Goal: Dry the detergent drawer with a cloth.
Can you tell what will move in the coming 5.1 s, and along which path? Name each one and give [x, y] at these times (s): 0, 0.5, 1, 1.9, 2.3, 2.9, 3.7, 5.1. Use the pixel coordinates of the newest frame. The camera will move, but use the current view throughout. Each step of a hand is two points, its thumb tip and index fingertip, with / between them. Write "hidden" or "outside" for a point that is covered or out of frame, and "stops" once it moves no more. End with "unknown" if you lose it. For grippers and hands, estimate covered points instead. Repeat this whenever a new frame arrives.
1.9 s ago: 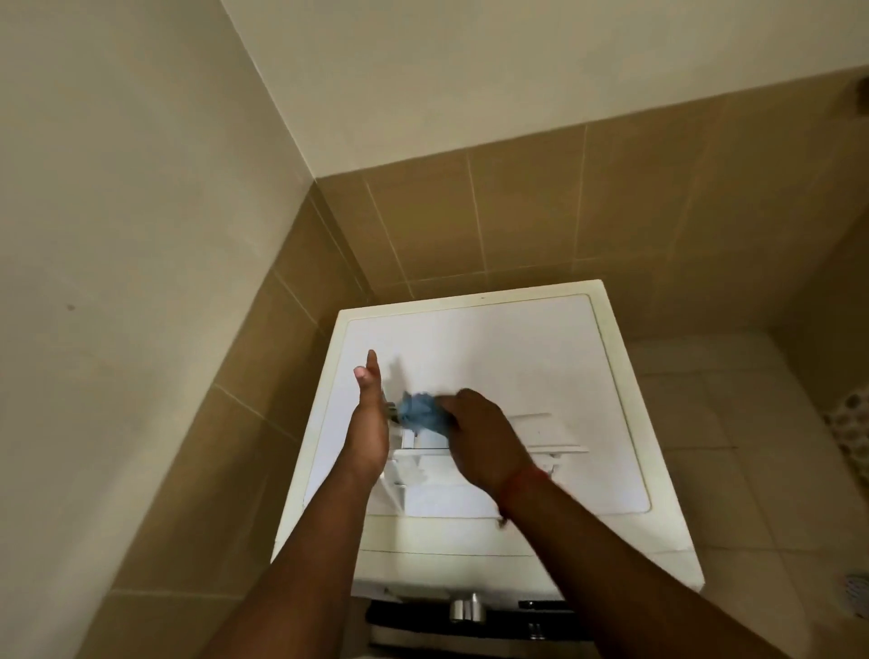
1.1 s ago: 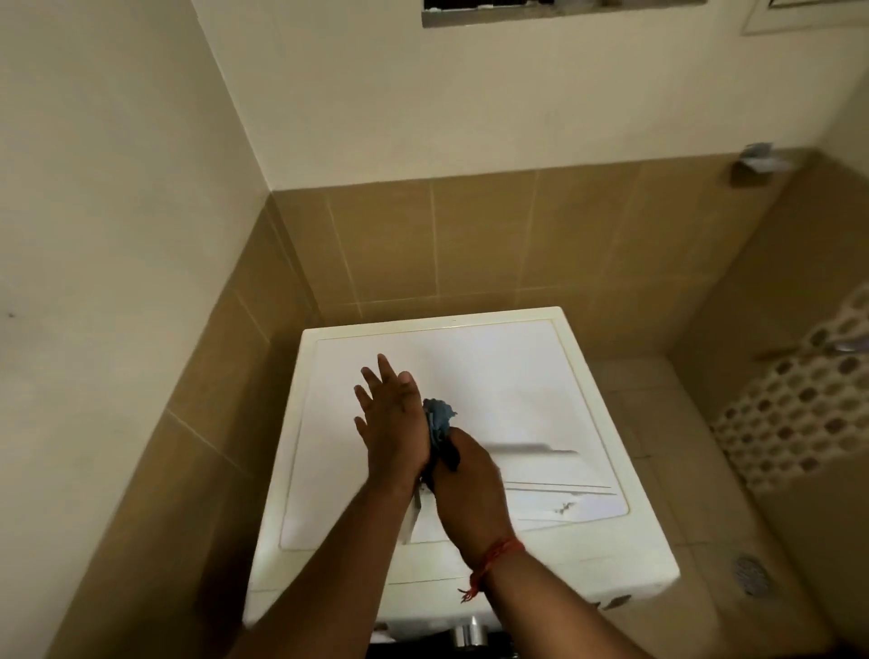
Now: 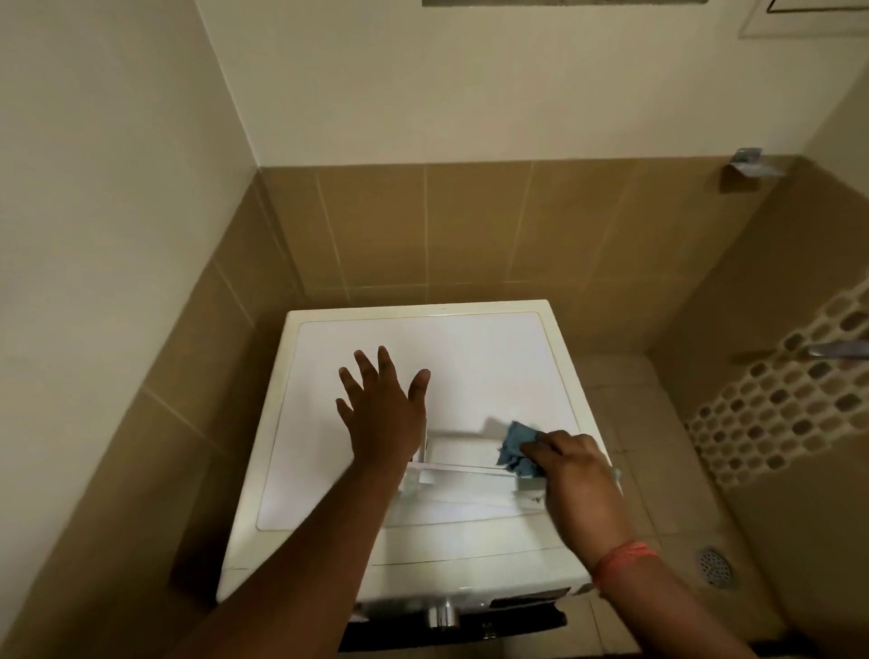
white detergent drawer: [472, 469] [494, 469] [487, 463] [485, 468] [476, 469] [480, 475] [485, 439] [503, 472]
blue cloth: [524, 450] [580, 466] [498, 421] [497, 429] [514, 436] [445, 433] [565, 419] [591, 437]
left hand: [423, 373]/[379, 349] [426, 372]/[373, 355] [423, 370]/[376, 359] [411, 373]/[377, 356] [409, 369]/[369, 356] [408, 373]/[368, 360] [395, 361]/[395, 351] [457, 431]/[434, 399]
right hand: [554, 487]/[520, 452] [597, 484]/[573, 476] [528, 419]/[497, 418] [522, 432]/[501, 435] [551, 446]/[510, 424] [474, 439]/[441, 433] [572, 431]/[560, 408] [603, 455]/[602, 427]

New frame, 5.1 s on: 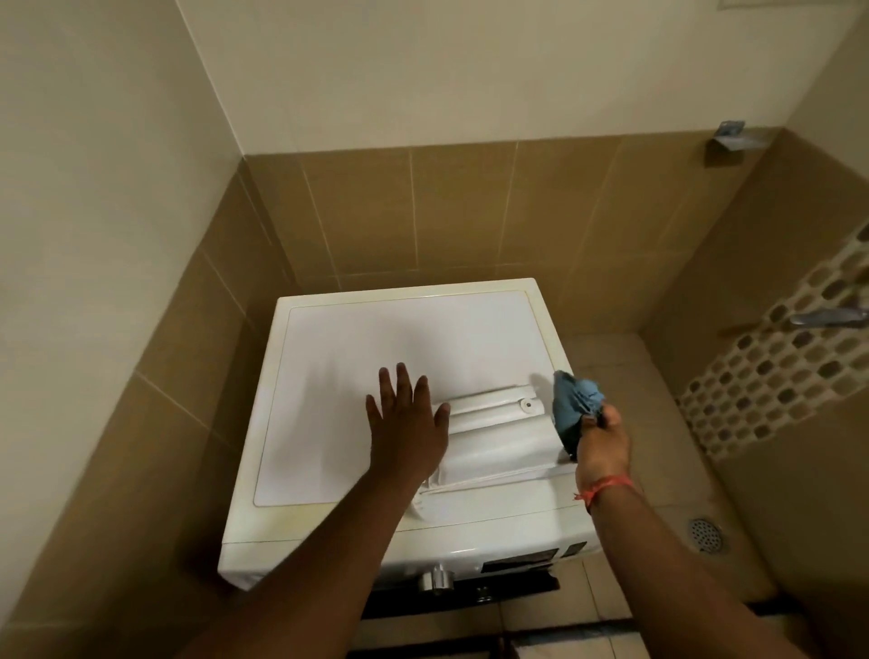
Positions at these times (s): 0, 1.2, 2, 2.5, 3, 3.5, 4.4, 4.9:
white detergent drawer: [489, 440] [456, 451] [452, 443] [448, 441] [446, 442] [458, 438] [471, 432] [467, 434]
blue cloth: [574, 405] [472, 426] [480, 410] [495, 422] [495, 427] [496, 416] [423, 396] [429, 395]
left hand: [443, 402]/[420, 373] [419, 392]/[403, 358] [417, 393]/[399, 357] [413, 391]/[394, 355] [435, 393]/[406, 360] [433, 395]/[408, 357] [416, 384]/[390, 352] [418, 384]/[391, 353]
right hand: [586, 422]/[585, 395] [469, 469]/[456, 440] [483, 424]/[470, 397] [490, 467]/[470, 427] [476, 475]/[463, 436] [512, 463]/[495, 425] [434, 399]/[413, 393] [446, 394]/[425, 393]

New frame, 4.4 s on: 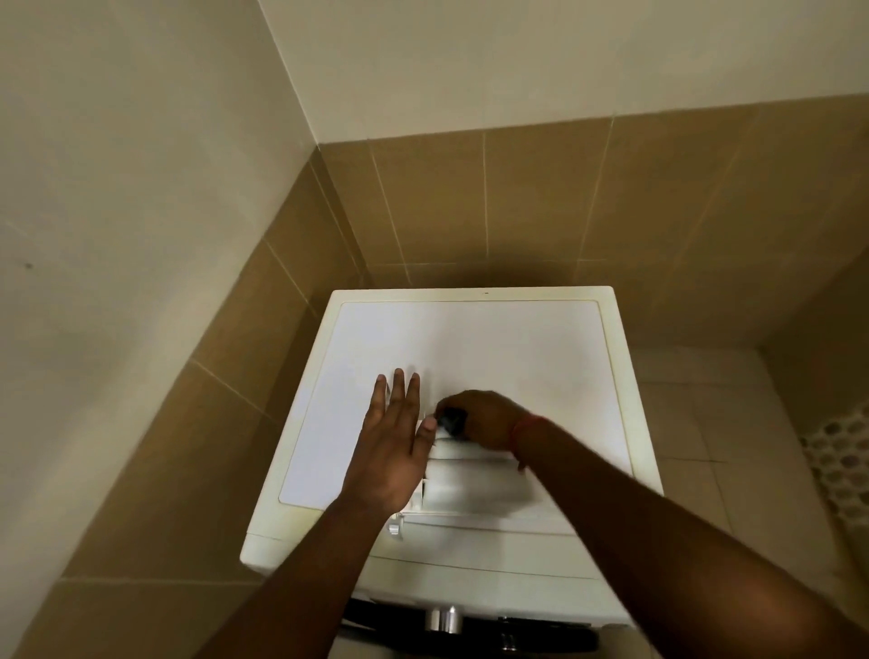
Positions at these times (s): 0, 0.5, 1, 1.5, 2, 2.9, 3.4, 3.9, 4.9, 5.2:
white detergent drawer: [489, 480] [485, 481] [484, 482] [488, 480] [493, 481] [487, 478] [478, 487] [486, 489] [479, 475] [482, 498]
blue cloth: [451, 420] [459, 420] [434, 410] [439, 413] [484, 427] [472, 391] [468, 470] [489, 534] [593, 482] [601, 501]
left hand: [429, 418]/[413, 373] [432, 418]/[414, 373] [435, 419]/[418, 374] [435, 417]/[419, 373] [445, 419]/[428, 374] [423, 406]/[418, 368] [411, 417]/[410, 373] [428, 419]/[415, 376] [364, 425]/[378, 430] [389, 453]/[380, 435]
right hand: [461, 427]/[442, 415] [476, 422]/[455, 416] [440, 415]/[426, 419] [452, 420]/[427, 414] [474, 431]/[462, 427] [475, 406]/[460, 375] [431, 484]/[401, 454] [501, 530]/[473, 519] [600, 488]/[581, 465] [616, 513]/[599, 484]

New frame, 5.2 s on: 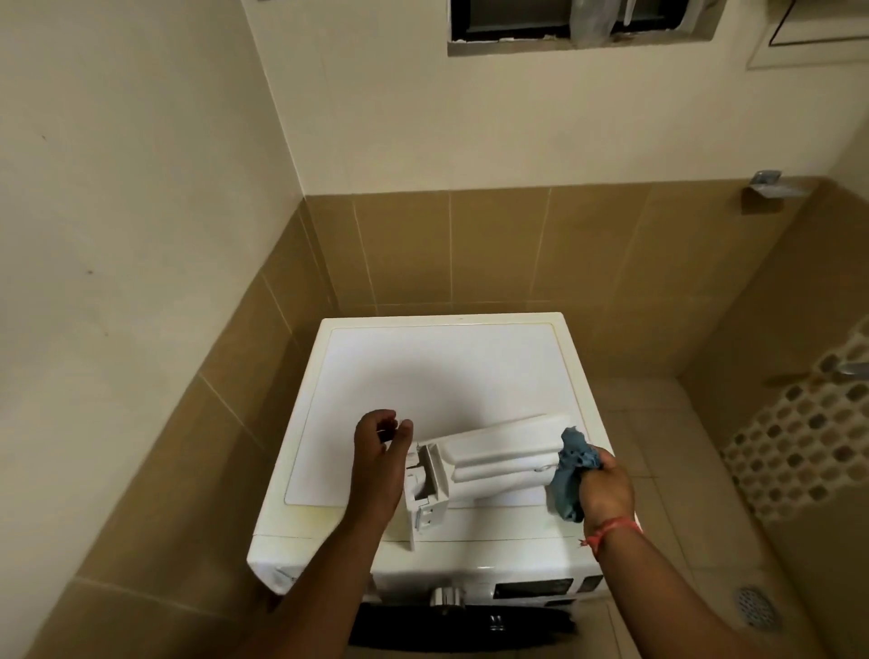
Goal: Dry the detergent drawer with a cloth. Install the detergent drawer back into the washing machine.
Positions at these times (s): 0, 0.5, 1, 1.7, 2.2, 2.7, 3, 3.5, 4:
white detergent drawer: [482, 465] [482, 451] [481, 452] [487, 445] [486, 451] [475, 444] [447, 423] [306, 490] [287, 585]
blue cloth: [573, 472] [462, 430] [486, 435] [447, 476] [598, 490] [571, 471] [583, 473] stops
left hand: [408, 426]/[398, 414] [410, 386]/[407, 373] [417, 398]/[406, 374] [423, 393]/[393, 365] [422, 412]/[392, 400] [400, 418]/[400, 414] [376, 403]/[382, 384] [327, 521]/[341, 455] [132, 598]/[137, 558]
right hand: [586, 473]/[571, 452] [467, 464]/[451, 435] [510, 470]/[483, 430] [451, 481]/[427, 473] [614, 492]/[601, 461] [599, 473]/[592, 453] [507, 445]/[501, 444] [367, 459]/[359, 470] [390, 544]/[378, 558]

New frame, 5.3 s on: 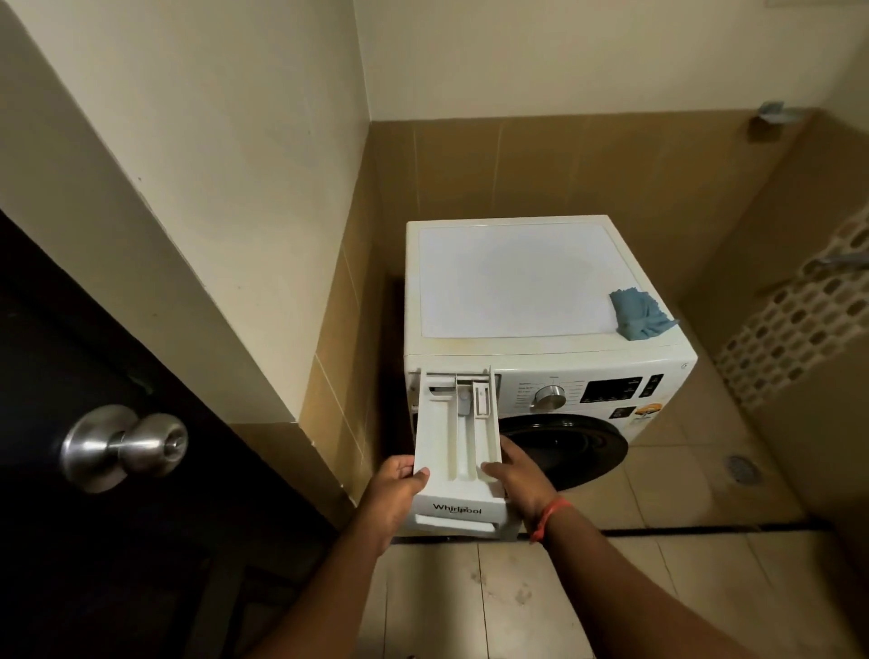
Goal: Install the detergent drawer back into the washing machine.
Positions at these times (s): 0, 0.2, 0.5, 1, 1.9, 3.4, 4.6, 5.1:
white detergent drawer: [456, 446] [458, 460] [458, 460] [457, 450] [455, 419] [460, 387] [458, 417] [458, 421]
left hand: [425, 473]/[420, 465] [426, 487]/[423, 480] [428, 487]/[426, 480] [427, 471]/[424, 465] [439, 453]/[430, 443] [439, 376]/[425, 346] [428, 422]/[419, 439] [434, 440]/[391, 421]
right hand: [482, 470]/[477, 440] [479, 487]/[478, 456] [481, 481]/[475, 457] [477, 469]/[473, 445] [475, 438]/[480, 429] [491, 381]/[495, 345] [488, 423]/[507, 445] [485, 443]/[524, 432]

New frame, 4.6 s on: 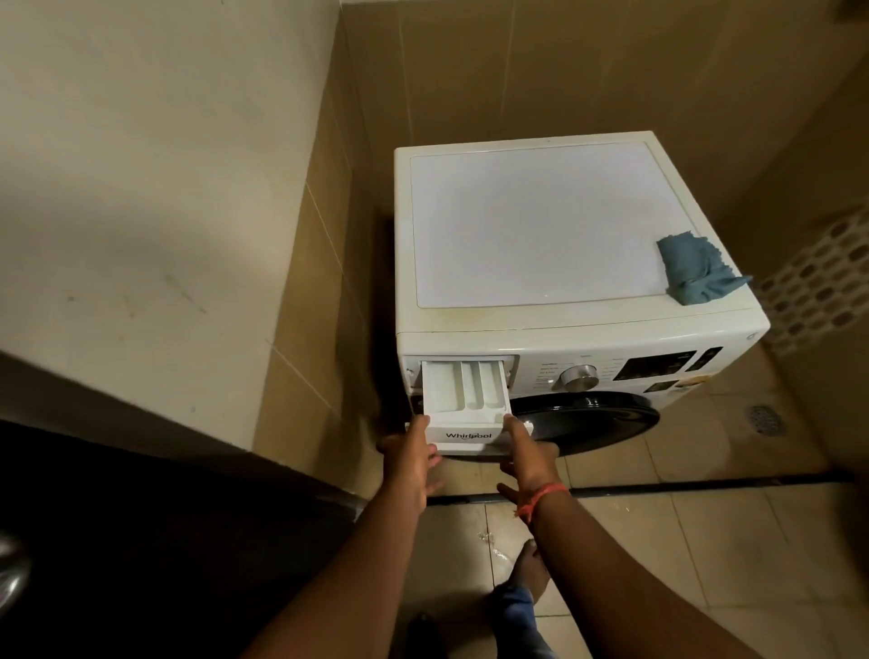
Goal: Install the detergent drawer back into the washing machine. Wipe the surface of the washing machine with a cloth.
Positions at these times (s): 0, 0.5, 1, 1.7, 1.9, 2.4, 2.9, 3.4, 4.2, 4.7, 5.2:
white detergent drawer: [466, 405] [466, 415] [461, 382] [465, 371] stops
blue cloth: [698, 269] [698, 269] [698, 269] [698, 269] [698, 269] [698, 269] [695, 264] [703, 226] [710, 297] [698, 291] [706, 302]
left hand: [429, 419]/[419, 434] [436, 447]/[382, 420] [431, 384]/[417, 311] [460, 379]/[453, 315] [473, 393]/[470, 326] [592, 315]/[580, 273] [693, 293]/[660, 270] [733, 213]/[723, 220] [697, 271]/[683, 276] [678, 298]/[660, 291] [662, 300]/[619, 294]
right hand: [504, 418]/[527, 440] [502, 450]/[551, 431] [498, 383]/[507, 303] [512, 388]/[533, 322] [540, 403]/[572, 344] [705, 318]/[697, 274] [717, 294]/[708, 280] [728, 177]/[707, 185] [720, 252]/[709, 240] [698, 304]/[656, 276] [706, 313]/[671, 285]

